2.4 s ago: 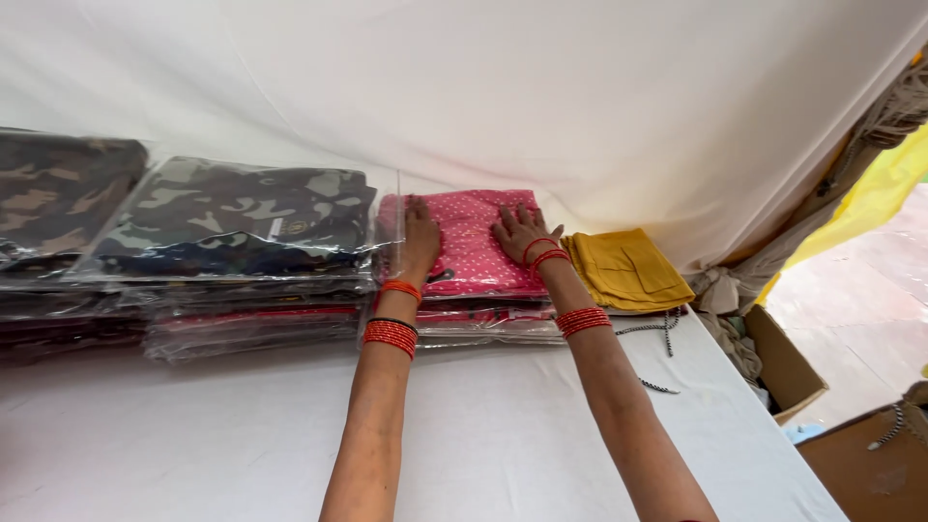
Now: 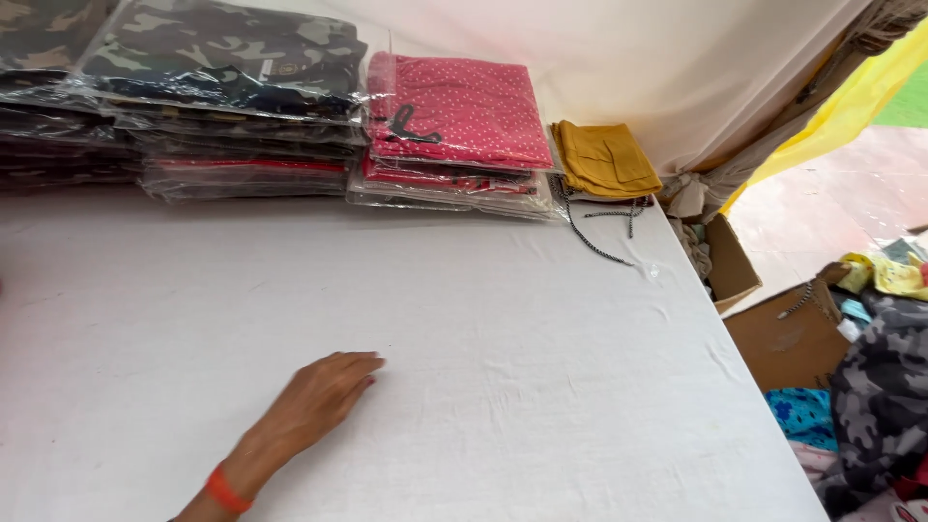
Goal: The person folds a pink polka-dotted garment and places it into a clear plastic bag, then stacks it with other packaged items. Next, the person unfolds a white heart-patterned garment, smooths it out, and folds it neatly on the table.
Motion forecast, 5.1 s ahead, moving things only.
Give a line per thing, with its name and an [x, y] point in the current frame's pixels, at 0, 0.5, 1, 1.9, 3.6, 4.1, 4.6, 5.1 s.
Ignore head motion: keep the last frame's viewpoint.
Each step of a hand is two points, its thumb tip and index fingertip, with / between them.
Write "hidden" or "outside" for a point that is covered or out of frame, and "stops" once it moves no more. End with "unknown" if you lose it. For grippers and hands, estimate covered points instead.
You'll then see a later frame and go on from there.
white heart-patterned pants: hidden hidden hidden [476, 366] [495, 339] [384, 258] [269, 375] [278, 329]
left hand: [366, 386]/[375, 366] [390, 370]/[397, 366] [387, 367]/[396, 367] [389, 332]/[395, 317] [385, 355]/[340, 264] [279, 289]/[288, 262] [254, 220]/[241, 210] [245, 283]/[208, 249]

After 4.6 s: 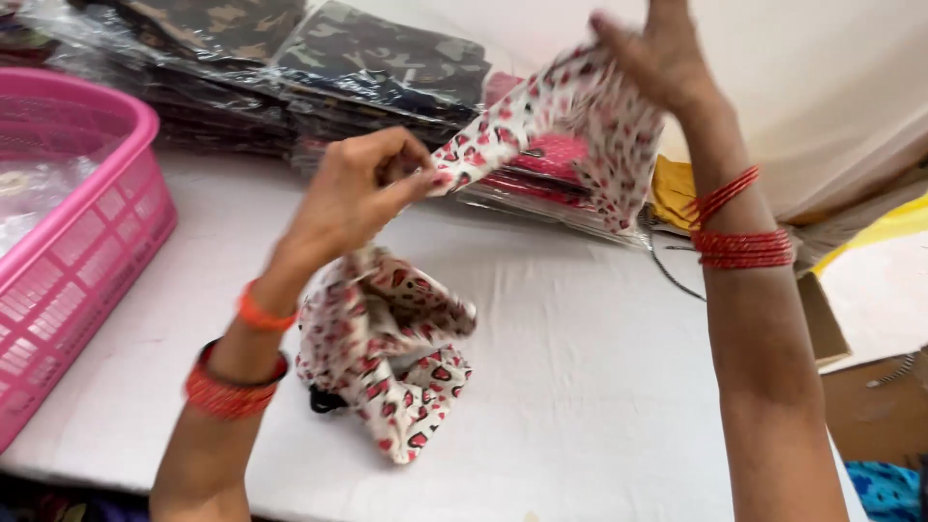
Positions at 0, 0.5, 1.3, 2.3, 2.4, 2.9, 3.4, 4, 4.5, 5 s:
white heart-patterned pants: [406, 297] [399, 278] [437, 270] [501, 331] [504, 324] [547, 316] [550, 310] [546, 335] [565, 347] [681, 224]
left hand: [426, 171]/[416, 163] [383, 235]/[363, 202] [353, 305]/[349, 267] [421, 252]/[444, 257] [450, 280]/[484, 278] [399, 268]/[413, 252] [391, 260]/[411, 241] [501, 258]/[512, 190] [569, 265]/[617, 236] [828, 32]/outside
right hand: [589, 33]/outside [421, 365]/[434, 304] [743, 249]/[718, 219] [555, 340]/[580, 266] [525, 336]/[549, 254] [634, 246]/[632, 227] [633, 239]/[629, 232] [561, 267]/[560, 255] [577, 272]/[589, 242] [639, 254]/[671, 234]

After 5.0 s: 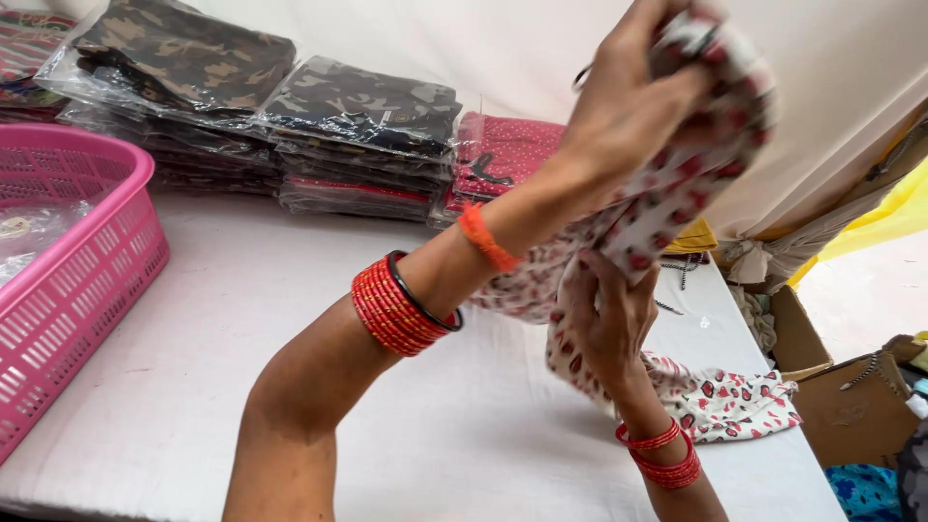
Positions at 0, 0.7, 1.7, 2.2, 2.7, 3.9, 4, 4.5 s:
white heart-patterned pants: [616, 239] [579, 260] [442, 187] [438, 241] [435, 315] [466, 372] [468, 375] [465, 354]
left hand: [693, 68]/[702, 36] outside/[783, 5] unknown
right hand: [581, 270]/[603, 249] [505, 312]/[525, 284] [736, 274]/[751, 271] [739, 274]/[750, 273] [755, 338]/[739, 324] [537, 259]/[541, 263] [503, 294]/[502, 276] [473, 265]/[464, 259]

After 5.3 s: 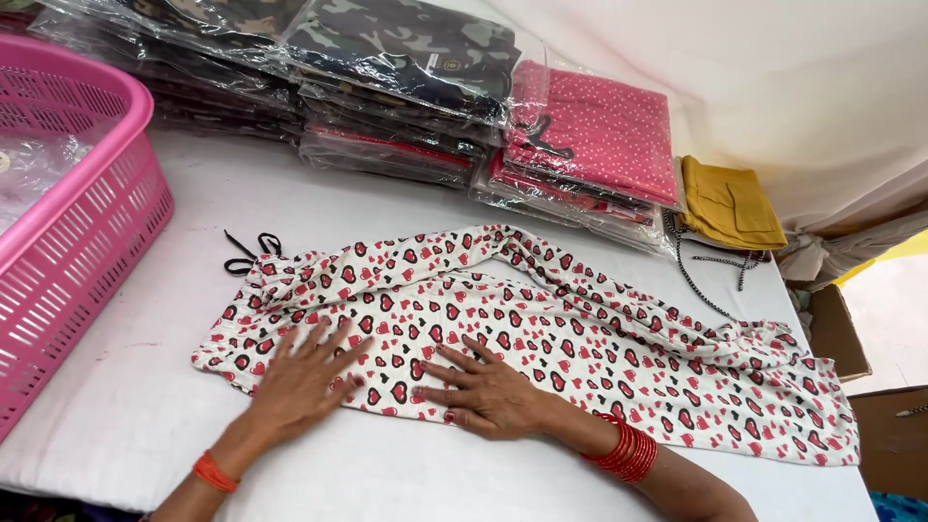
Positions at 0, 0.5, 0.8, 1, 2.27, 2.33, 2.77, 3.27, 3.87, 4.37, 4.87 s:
white heart-patterned pants: [515, 334] [515, 334] [515, 334] [515, 334] [515, 334] [515, 334] [518, 322] [484, 355] [504, 354] stops
left hand: [362, 382]/[370, 336] [424, 340]/[437, 305] [453, 321]/[470, 295] [450, 294]/[462, 270] [239, 325]/[252, 314] [230, 322]/[246, 311] [240, 326]/[253, 315] [142, 374]/[165, 372] [415, 332]/[426, 315] [439, 274]/[441, 258] [423, 261]/[430, 248]
right hand: [447, 415]/[414, 391] [442, 431]/[414, 400] [441, 447]/[415, 397] [440, 447]/[415, 397] [843, 432]/[825, 405] [837, 430]/[822, 405] [855, 420]/[856, 411] [868, 480]/[867, 468] [747, 396]/[741, 367] [705, 292]/[707, 274] [782, 375]/[785, 360]

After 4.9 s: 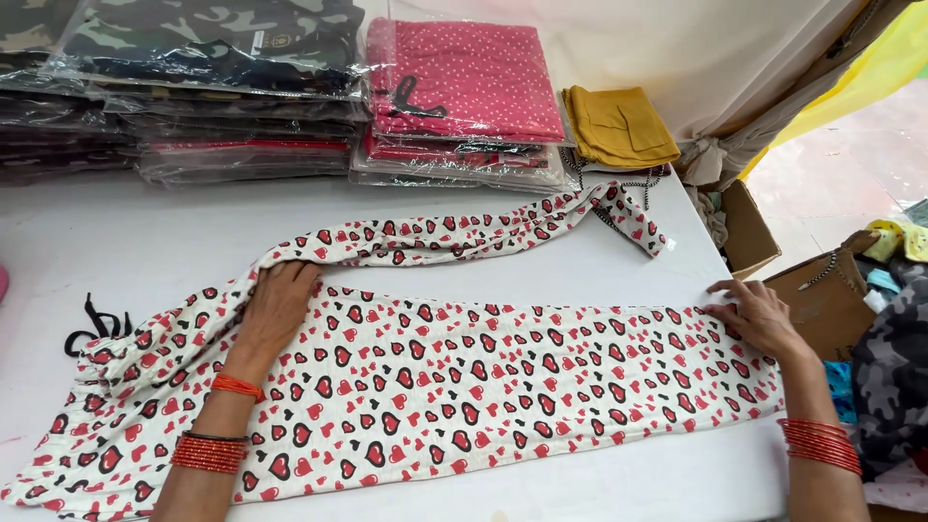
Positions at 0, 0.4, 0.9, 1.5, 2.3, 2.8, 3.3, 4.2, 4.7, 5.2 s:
left hand: [311, 283]/[316, 267] [295, 280]/[289, 272] [348, 320]/[360, 300] [145, 388]/[130, 379] [265, 317]/[267, 282] [461, 475]/[449, 404] [127, 471]/[92, 423] [376, 290]/[381, 262] [319, 292]/[323, 256] [537, 346]/[546, 310]
right hand: [704, 305]/[705, 289] [736, 313]/[735, 295] [633, 323]/[646, 278] [700, 321]/[728, 296] [673, 338]/[691, 306] [478, 466]/[460, 407] [708, 341]/[717, 310] [502, 305]/[506, 262] [713, 290]/[757, 265] [682, 312]/[701, 291]

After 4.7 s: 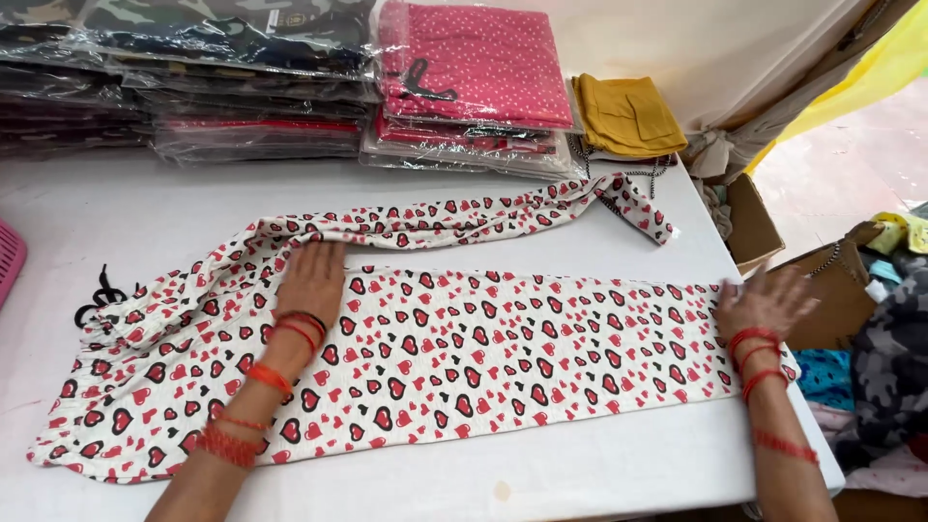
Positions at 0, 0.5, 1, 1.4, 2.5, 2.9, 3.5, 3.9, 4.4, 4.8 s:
white heart-patterned pants: [428, 334] [428, 334] [428, 334] [428, 334] [423, 318] [423, 324] [406, 319] [423, 331] [419, 323] [421, 331]
left hand: [331, 274]/[334, 238] [546, 330]/[555, 295] [438, 265]/[457, 237] [219, 251]/[197, 222] [153, 278]/[146, 279] [130, 268]/[128, 283] [49, 273]/[52, 284] [133, 287]/[124, 279] [94, 294]/[99, 288] [98, 320]/[97, 305]
right hand: [724, 279]/[769, 255] [692, 301]/[712, 280] [746, 295]/[771, 263] [666, 197]/[680, 176] [708, 221]/[690, 212] [646, 213]/[630, 186] [671, 151]/[676, 141] [684, 242]/[674, 239] [658, 222]/[649, 205] [697, 214]/[698, 214]

